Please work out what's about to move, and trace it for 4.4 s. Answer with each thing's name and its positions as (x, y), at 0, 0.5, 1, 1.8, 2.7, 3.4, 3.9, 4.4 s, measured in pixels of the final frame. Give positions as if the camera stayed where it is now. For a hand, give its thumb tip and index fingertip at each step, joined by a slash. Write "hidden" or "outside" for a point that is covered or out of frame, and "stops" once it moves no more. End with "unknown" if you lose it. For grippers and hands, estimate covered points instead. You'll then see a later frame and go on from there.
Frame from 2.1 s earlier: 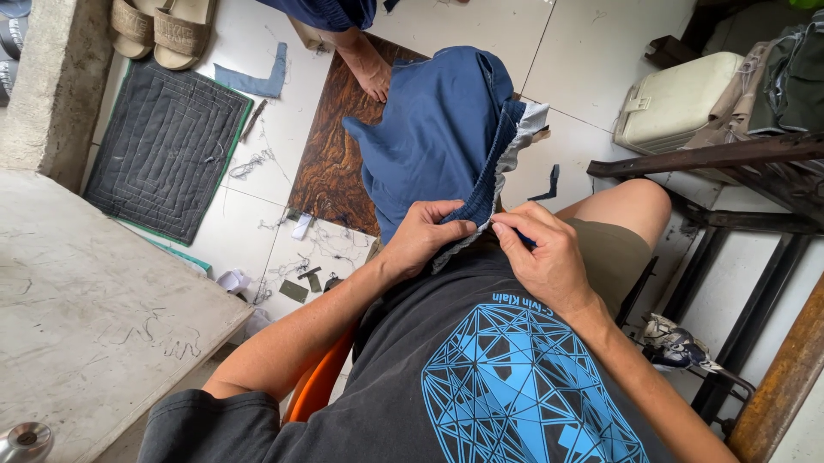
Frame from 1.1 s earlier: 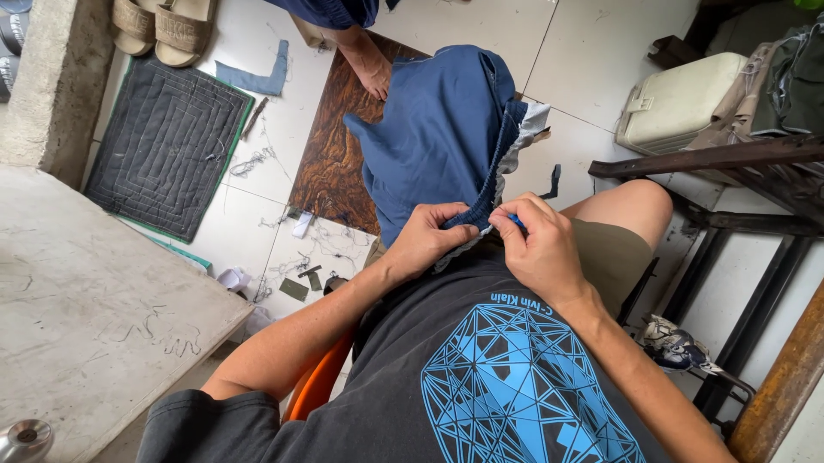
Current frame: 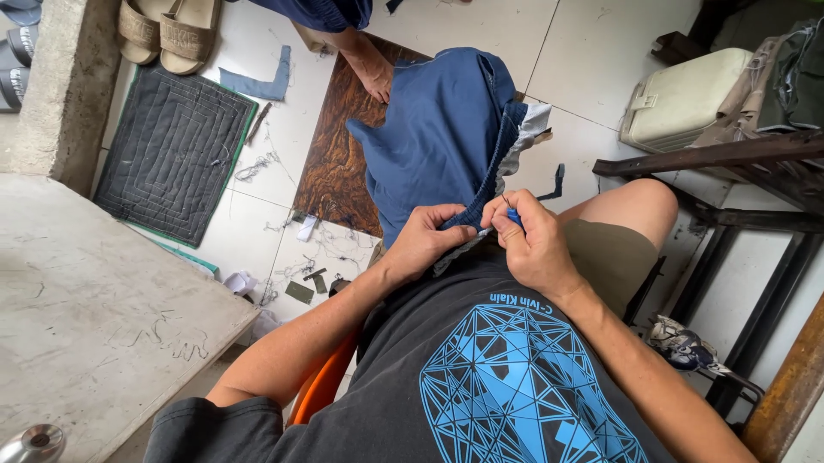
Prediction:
blue-handled seam ripper: (512, 216) (507, 221) (490, 235) (513, 239) hidden hidden (532, 227) (524, 217)
right hand: (500, 210)/(498, 232) (491, 216)/(495, 234) (481, 220)/(482, 235) (490, 228)/(482, 225) (487, 229)/(475, 226) (534, 194)/(517, 208) (502, 218)/(499, 207) (512, 212)/(505, 222)

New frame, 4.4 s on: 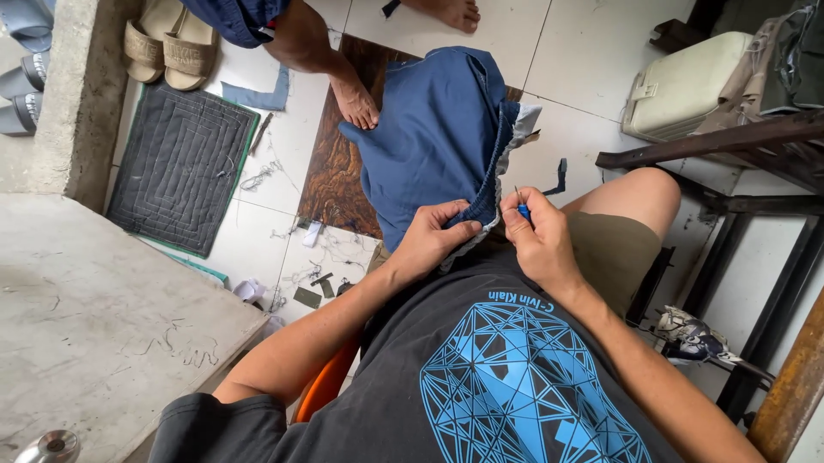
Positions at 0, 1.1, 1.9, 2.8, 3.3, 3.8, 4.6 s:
blue-handled seam ripper: (523, 210) (521, 226) (584, 199) (535, 213) (528, 218) (521, 223) (518, 214)
left hand: (477, 228)/(478, 232) (481, 227)/(480, 227) (467, 232)/(466, 232) (470, 232)/(470, 230) (467, 231)/(470, 225) (466, 216)/(470, 206) (470, 216)/(470, 219)
right hand: (511, 206)/(504, 216) (502, 215)/(500, 214) (557, 191)/(554, 196) (507, 211)/(504, 205) (479, 210)/(496, 239) (498, 203)/(516, 217) (486, 209)/(495, 218)

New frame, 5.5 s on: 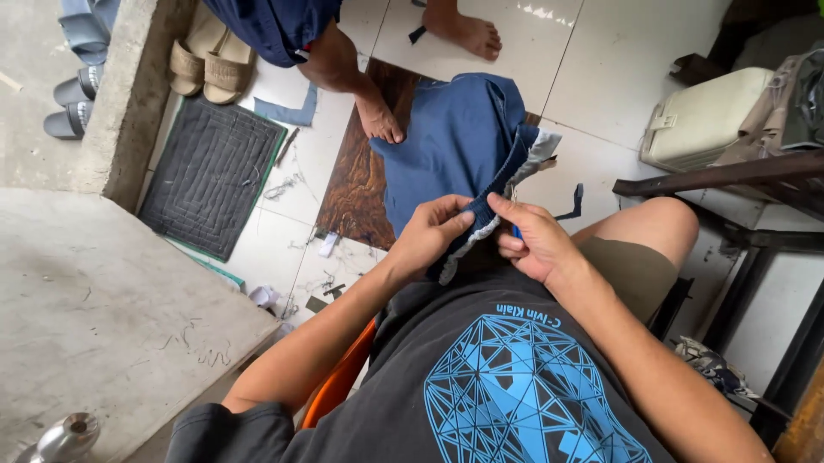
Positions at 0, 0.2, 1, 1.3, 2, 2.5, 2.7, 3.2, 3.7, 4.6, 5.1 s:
blue-handled seam ripper: (516, 229) (532, 189) (521, 227) (522, 227) (515, 230) (509, 232) (507, 233) (488, 239) (518, 233) (564, 211) hidden
left hand: (474, 218)/(480, 214) (486, 230)/(475, 239) (473, 237)/(477, 226) (473, 238)/(476, 225) (477, 239)/(474, 232) (479, 238)/(474, 232) (480, 239)/(473, 235) (481, 244)/(475, 241) (480, 243)/(478, 237) (475, 246)/(476, 237) (444, 251)/(447, 252)
right hand: (493, 187)/(498, 209) (498, 176)/(508, 190) (495, 218)/(488, 210) (496, 224)/(494, 212) (495, 227)/(491, 226) (496, 222)/(492, 222) (491, 229)/(488, 222) (496, 226)/(496, 230) (500, 224)/(498, 222) (557, 197)/(557, 196) outside

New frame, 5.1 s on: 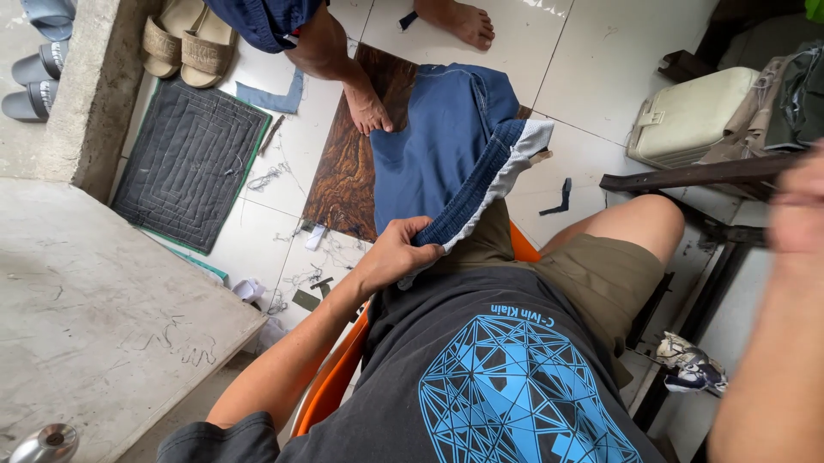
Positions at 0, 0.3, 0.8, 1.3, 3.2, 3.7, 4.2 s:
blue shorts with gray lining: (451, 158) (461, 150) (473, 132) (473, 133) (489, 78) (444, 107) outside
blue-handled seam ripper: hidden hidden hidden (612, 156) hidden (607, 116) hidden
left hand: (438, 252)/(441, 253) (441, 252)/(443, 248) (506, 160)/(493, 151) (487, 163)/(486, 164) (449, 151)/(443, 152) (493, 121)/(481, 124) outside

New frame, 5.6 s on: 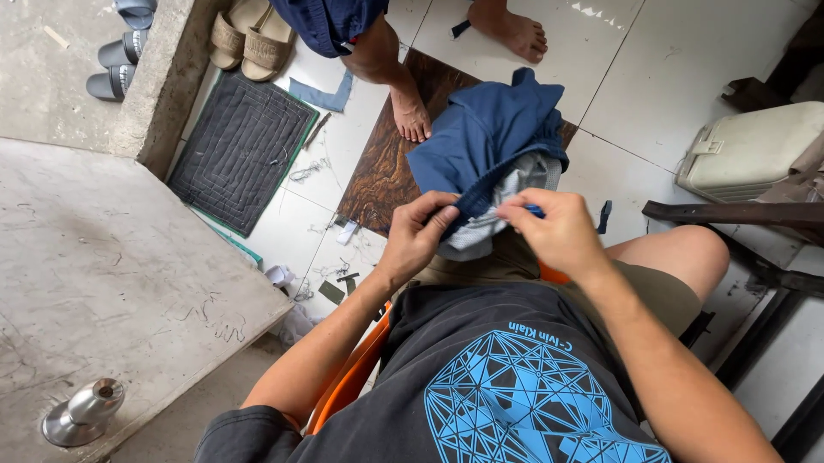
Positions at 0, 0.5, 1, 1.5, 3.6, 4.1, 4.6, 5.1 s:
blue shorts with gray lining: (489, 161) (493, 159) (505, 155) (531, 137) (511, 141) (535, 135) (534, 147) (512, 154)
blue-handled seam ripper: (532, 210) hidden hidden hidden hidden (555, 196) (639, 194) (726, 191)
left hand: (460, 210)/(467, 208) (422, 210)/(428, 216) (479, 167)/(471, 145) (529, 136)/(529, 143) (426, 191)/(432, 183) (555, 137)/(547, 143) (490, 208)/(474, 218) (458, 193)/(449, 216)

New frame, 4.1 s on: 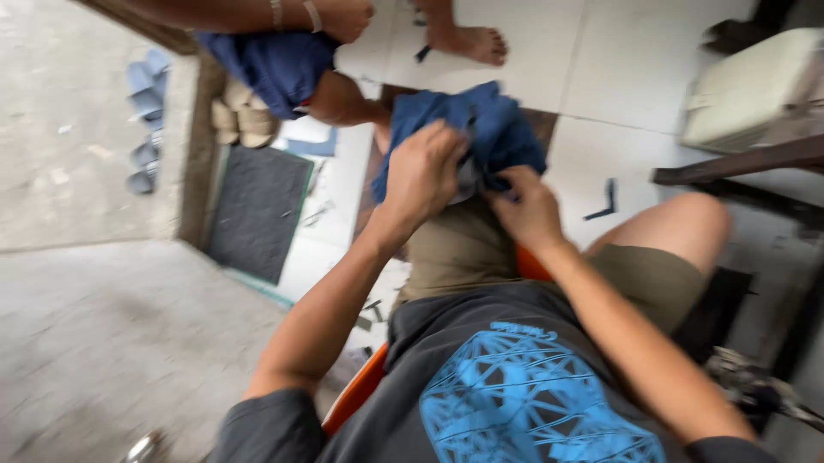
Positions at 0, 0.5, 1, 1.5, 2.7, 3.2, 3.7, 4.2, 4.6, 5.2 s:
blue shorts with gray lining: (463, 144) (461, 157) (444, 167) (445, 154) (455, 156) stops
blue-handled seam ripper: (507, 194) (589, 176) (678, 156) hidden hidden (516, 200) (554, 205) (573, 194) (589, 185) (540, 195)
left hand: (467, 147)/(463, 153) (412, 226)/(411, 235) (403, 213)/(400, 236) (408, 212)/(417, 228) (371, 205)/(375, 210) (471, 194)/(469, 183) (451, 201)/(451, 191) (450, 199)/(452, 197) (441, 199)/(443, 198) (439, 198)/(441, 200)
right hand: (488, 198)/(498, 178) (533, 83)/(527, 94) (660, 148)/(655, 137) (441, 208)/(432, 202) unknown

